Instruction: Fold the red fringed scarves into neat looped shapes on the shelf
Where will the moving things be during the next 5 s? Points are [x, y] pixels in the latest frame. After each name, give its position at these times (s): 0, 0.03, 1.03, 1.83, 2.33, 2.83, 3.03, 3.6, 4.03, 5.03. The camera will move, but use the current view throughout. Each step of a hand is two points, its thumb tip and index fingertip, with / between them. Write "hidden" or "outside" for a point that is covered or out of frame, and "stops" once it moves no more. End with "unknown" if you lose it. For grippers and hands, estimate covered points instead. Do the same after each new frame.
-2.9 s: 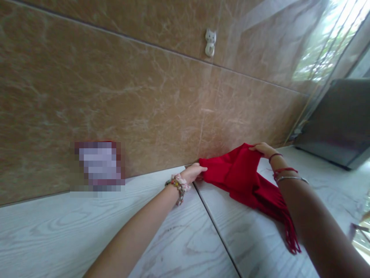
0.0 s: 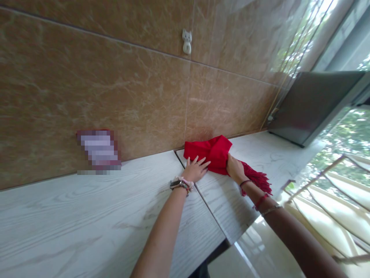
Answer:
left hand: [207, 170]/[210, 162] [207, 170]/[210, 162] [205, 169]/[208, 162] [209, 163]/[213, 160] [214, 172]/[217, 163] [214, 173]/[217, 162] [215, 173]/[218, 162] [214, 173]/[217, 162] [213, 174]/[215, 163] [197, 182]/[198, 170]
right hand: [230, 162]/[227, 156] [231, 162]/[227, 156] [254, 169]/[243, 167] [258, 171]/[248, 166] [260, 178]/[248, 176] [275, 180]/[271, 184] [251, 161]/[250, 163] [254, 169]/[253, 166] [248, 178]/[247, 170] [213, 171]/[215, 159]

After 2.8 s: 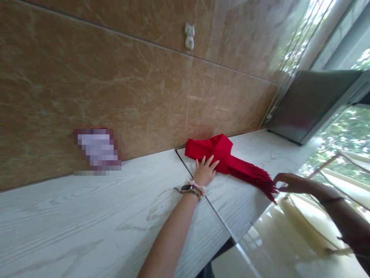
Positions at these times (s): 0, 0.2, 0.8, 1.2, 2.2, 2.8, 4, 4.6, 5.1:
left hand: [215, 171]/[219, 161] [217, 172]/[219, 161] [216, 171]/[218, 161] [215, 172]/[217, 162] [199, 181]/[200, 169] [167, 171]/[171, 166] [208, 164]/[210, 161] [207, 164]/[209, 162] [202, 169]/[204, 167]
right hand: [275, 178]/[272, 181] [253, 160]/[251, 161] [255, 167]/[253, 164] [249, 175]/[248, 168] [215, 169]/[216, 157] [208, 165]/[207, 157] [233, 172]/[228, 165] [237, 169]/[231, 165] [233, 172]/[229, 167]

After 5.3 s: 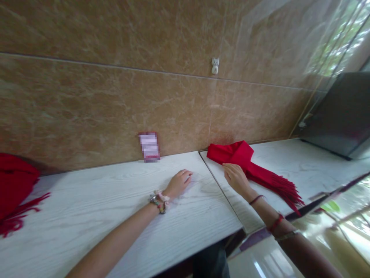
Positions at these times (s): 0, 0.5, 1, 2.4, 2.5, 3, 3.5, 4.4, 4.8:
red fringed scarf: hidden hidden outside outside outside [9, 196] [105, 184] [79, 196] [97, 190]
left hand: [191, 177]/[194, 176] [29, 201]/[37, 190] outside outside outside outside outside outside [4, 208]/outside
right hand: [225, 171]/[220, 168] [131, 183]/[125, 183] [62, 198]/[54, 196] [9, 206]/[11, 202] [20, 198]/[17, 199] [92, 165]/[86, 168] [172, 156]/[168, 156] [87, 201]/[68, 185] [149, 167]/[144, 163]

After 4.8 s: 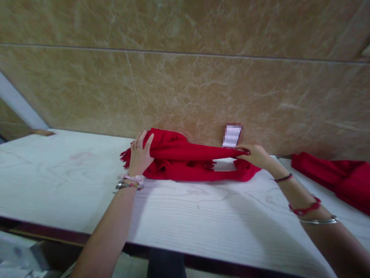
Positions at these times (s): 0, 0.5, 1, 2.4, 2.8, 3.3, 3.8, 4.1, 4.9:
red fringed scarf: [199, 161] [204, 168] [222, 163] [226, 172] [233, 177] [238, 177] [241, 177] stops
left hand: [153, 153]/[152, 135] [170, 160]/[175, 142] [159, 155]/[163, 147] [207, 166]/[209, 156] [207, 161]/[207, 152] [219, 172]/[224, 166] [237, 182]/[240, 180] [235, 182]/[237, 180] [241, 181]/[241, 180]
right hand: [239, 155]/[233, 149] [199, 189]/[191, 163] [265, 152]/[259, 148] [257, 170]/[257, 158] [261, 177]/[254, 159] [267, 165]/[264, 158] [257, 183]/[254, 179] [252, 197]/[252, 191] [252, 179]/[248, 184]

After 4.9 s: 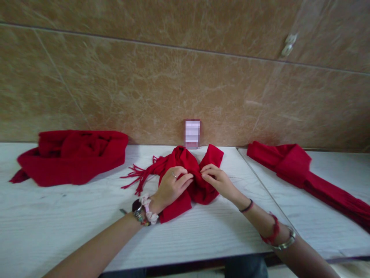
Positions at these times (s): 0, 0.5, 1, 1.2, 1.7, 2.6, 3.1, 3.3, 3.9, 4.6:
left hand: [191, 178]/[191, 176] [190, 177]/[191, 179] [191, 179]/[192, 181] [191, 180]/[192, 181] [191, 180]/[193, 180] [151, 154]/[151, 154] [161, 156]/[161, 157] [172, 167]/[172, 165] [160, 168]/[159, 166] [180, 157]/[183, 156]

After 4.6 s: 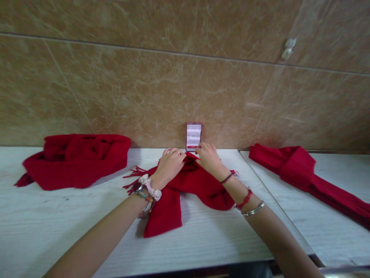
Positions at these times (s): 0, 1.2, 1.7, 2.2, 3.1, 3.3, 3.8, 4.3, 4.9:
red fringed scarf: [187, 182] [188, 182] [190, 175] [188, 167] [193, 177] [194, 177] [193, 150] [192, 179] [191, 168]
left hand: [182, 160]/[185, 159] [177, 153]/[179, 157] [164, 146]/[165, 148] [134, 156]/[136, 157] [185, 162]/[182, 164] [187, 159]/[185, 162] [142, 118]/[141, 122] [181, 156]/[171, 163] [158, 146]/[158, 149]
right hand: [197, 159]/[195, 154] [198, 161]/[201, 158] [213, 146]/[212, 149] [235, 145]/[234, 148] [210, 156]/[207, 157] [211, 158]/[209, 159] [237, 123]/[235, 125] [200, 157]/[203, 161] [212, 146]/[212, 152]

